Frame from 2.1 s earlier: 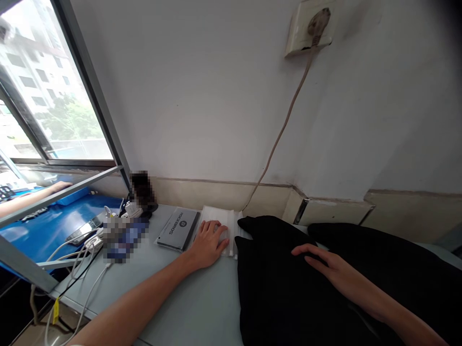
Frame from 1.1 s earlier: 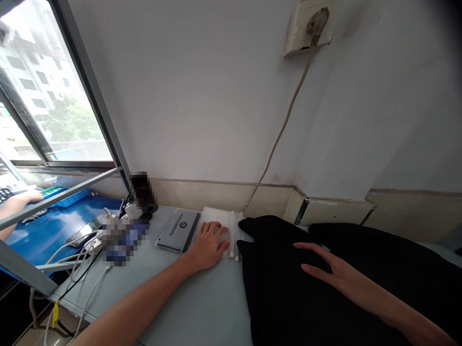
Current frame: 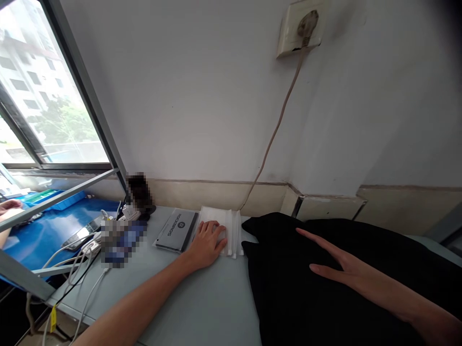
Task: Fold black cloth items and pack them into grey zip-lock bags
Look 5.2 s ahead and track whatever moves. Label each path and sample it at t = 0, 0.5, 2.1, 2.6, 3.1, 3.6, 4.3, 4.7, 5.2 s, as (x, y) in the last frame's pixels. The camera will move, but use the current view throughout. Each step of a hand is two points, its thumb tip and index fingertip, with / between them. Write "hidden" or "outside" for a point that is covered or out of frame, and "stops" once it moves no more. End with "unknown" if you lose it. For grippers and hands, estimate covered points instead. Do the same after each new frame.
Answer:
black cloth balaclava: (306, 284) (321, 292) (400, 287) stops
grey ROCKBROS zip-lock bag: (175, 230) (175, 230) (175, 230) (175, 230) (175, 230) (175, 230) (175, 230) (176, 230) (173, 202)
stack of frosted zip-lock bags: (219, 230) (219, 230) (219, 230) (223, 233) (235, 242) (239, 248) (209, 241) stops
left hand: (226, 239)/(227, 229) (225, 238)/(227, 229) (222, 233)/(218, 222) (224, 237)/(222, 227) (227, 240)/(228, 231) (220, 237)/(216, 217) (195, 215)/(197, 209) (182, 218)/(175, 216) (174, 197)/(167, 188)
right hand: (311, 260)/(300, 229) (302, 279)/(281, 223) (330, 242)/(323, 230) (251, 232)/(252, 233) (244, 240)/(246, 240) (252, 237)/(245, 229) (241, 237)/(241, 236) (232, 243)/(231, 243) (231, 248)/(230, 246)

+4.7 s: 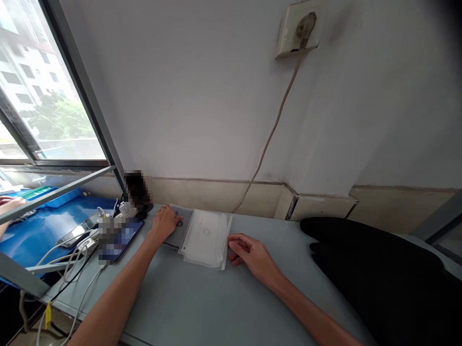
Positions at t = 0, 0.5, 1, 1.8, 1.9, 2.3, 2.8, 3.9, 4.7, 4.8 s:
grey ROCKBROS zip-lock bag: (173, 228) (170, 200) (235, 253) (255, 300) (255, 303) (247, 285) (233, 265) (242, 287) (246, 254) (246, 251)
black cloth balaclava: hidden hidden hidden hidden hidden hidden hidden (248, 286) (252, 254) (252, 252)
left hand: (179, 216)/(172, 214) (171, 195)/(164, 186) (230, 225)/(216, 213) (245, 246)/(243, 253) (247, 247)/(242, 256) (234, 229)/(228, 239) (220, 215)/(216, 224) (231, 229)/(229, 238) (222, 218)/(221, 220) (227, 225)/(229, 232)
right hand: (229, 241)/(227, 240) (227, 246)/(226, 244) (260, 222)/(244, 227) (248, 240)/(248, 252) (246, 241)/(250, 256) (250, 247)/(259, 262) (266, 246)/(267, 255) (246, 257)/(243, 275) (255, 242)/(245, 244) (255, 241)/(246, 242)

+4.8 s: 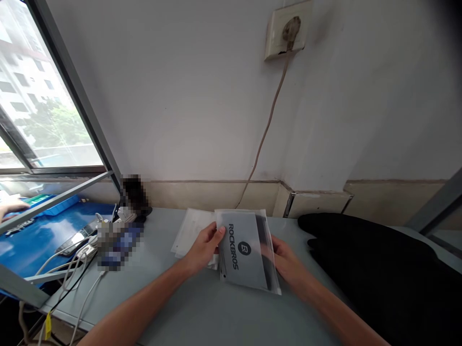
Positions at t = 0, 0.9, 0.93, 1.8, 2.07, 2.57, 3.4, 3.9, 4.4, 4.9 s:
grey ROCKBROS zip-lock bag: (244, 251) (202, 236) (202, 236) (197, 232) (195, 231) (190, 232) (183, 231) stops
black cloth balaclava: (250, 251) (267, 246) (264, 250) (252, 269) (258, 275) (253, 268) (258, 269) (266, 288) (258, 279) (260, 258)
left hand: (225, 226)/(228, 233) (193, 221)/(190, 211) (195, 221)/(192, 212) (219, 239)/(221, 230) (213, 242)/(222, 231) (211, 238)/(213, 231) (204, 241)/(218, 225) (208, 242)/(223, 233) (209, 241)/(222, 233) (212, 241)/(227, 233)
right hand: (252, 240)/(244, 242) (267, 225)/(263, 223) (266, 228)/(264, 224) (253, 252)/(262, 274) (263, 257)/(273, 274) (257, 244)/(255, 256) (262, 251)/(278, 272) (260, 234)/(264, 246) (248, 263)/(250, 271) (276, 227)/(268, 216)

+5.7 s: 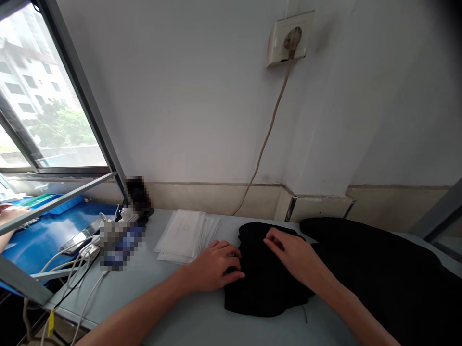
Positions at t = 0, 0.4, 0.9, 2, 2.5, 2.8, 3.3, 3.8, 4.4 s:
black cloth balaclava: (263, 272) (254, 261) (249, 261) (252, 268) (248, 279) (256, 271) (254, 266) (244, 261) (253, 265)
left hand: (245, 278)/(240, 274) (236, 268)/(243, 260) (227, 268)/(243, 255) (226, 269)/(243, 250) (237, 261)/(234, 252) (224, 256)/(239, 245) (220, 240)/(228, 228) (215, 226)/(215, 222) (215, 230)/(212, 233)
right hand: (269, 239)/(271, 247) (263, 248)/(261, 250) (263, 256)/(247, 231) (264, 257)/(263, 250) (251, 252)/(251, 255) (269, 246)/(265, 238) (276, 247)/(276, 237) (276, 239)/(287, 247) unknown

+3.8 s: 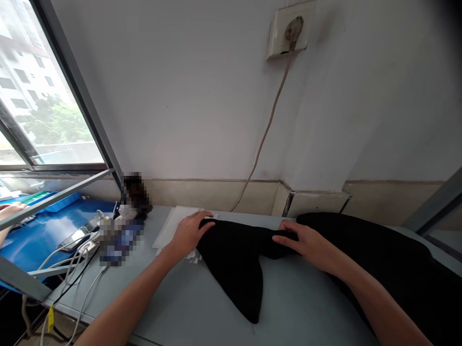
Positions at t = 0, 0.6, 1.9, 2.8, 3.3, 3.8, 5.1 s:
black cloth balaclava: (242, 256) (250, 260) (248, 282) (256, 285) (260, 284) (263, 279) (426, 309)
left hand: (214, 222)/(214, 218) (213, 226)/(210, 229) (230, 243)/(233, 234) (224, 239)/(225, 232) (226, 240)/(223, 223) (209, 231)/(207, 223) (209, 230)/(208, 224)

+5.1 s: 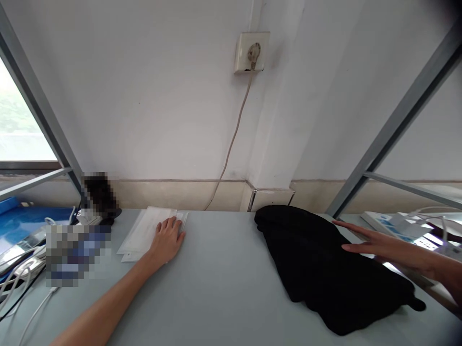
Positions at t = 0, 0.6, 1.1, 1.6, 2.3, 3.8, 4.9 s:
stack of frosted zip-lock bags: (148, 241) (152, 238) (184, 247) (207, 255) (206, 219) stops
black cloth balaclava: (332, 269) (303, 250) stops
left hand: (183, 230)/(182, 224) (176, 216)/(174, 207) (178, 220)/(175, 215) (201, 241)/(188, 221) (195, 226)/(192, 215) (187, 227)/(191, 223) (187, 226)/(189, 224)
right hand: (344, 236)/(331, 223) (288, 263)/(283, 246) (214, 227)/(212, 233) (214, 238)/(214, 219) (216, 224)/(217, 211) (218, 230)/(214, 230) (219, 227)/(215, 231)

